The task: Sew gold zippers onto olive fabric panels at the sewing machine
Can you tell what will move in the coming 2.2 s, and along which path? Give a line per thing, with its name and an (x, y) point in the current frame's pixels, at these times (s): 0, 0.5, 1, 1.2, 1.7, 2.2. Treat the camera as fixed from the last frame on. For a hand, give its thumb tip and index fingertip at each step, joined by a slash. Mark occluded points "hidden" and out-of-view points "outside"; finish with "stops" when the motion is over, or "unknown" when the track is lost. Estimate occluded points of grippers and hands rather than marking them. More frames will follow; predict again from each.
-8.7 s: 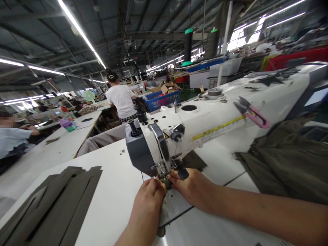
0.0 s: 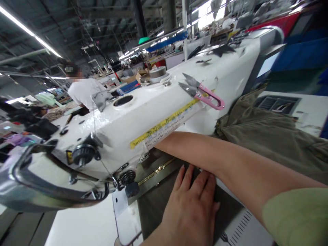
olive fabric panel with gold zipper: (164, 188) (165, 186) (173, 201) (169, 209) (167, 207) (173, 204)
left hand: (221, 205)/(218, 177) (226, 226)/(219, 193) (124, 213)/(133, 200) (118, 207)/(128, 202) (126, 210)/(135, 203) (129, 209)/(136, 202)

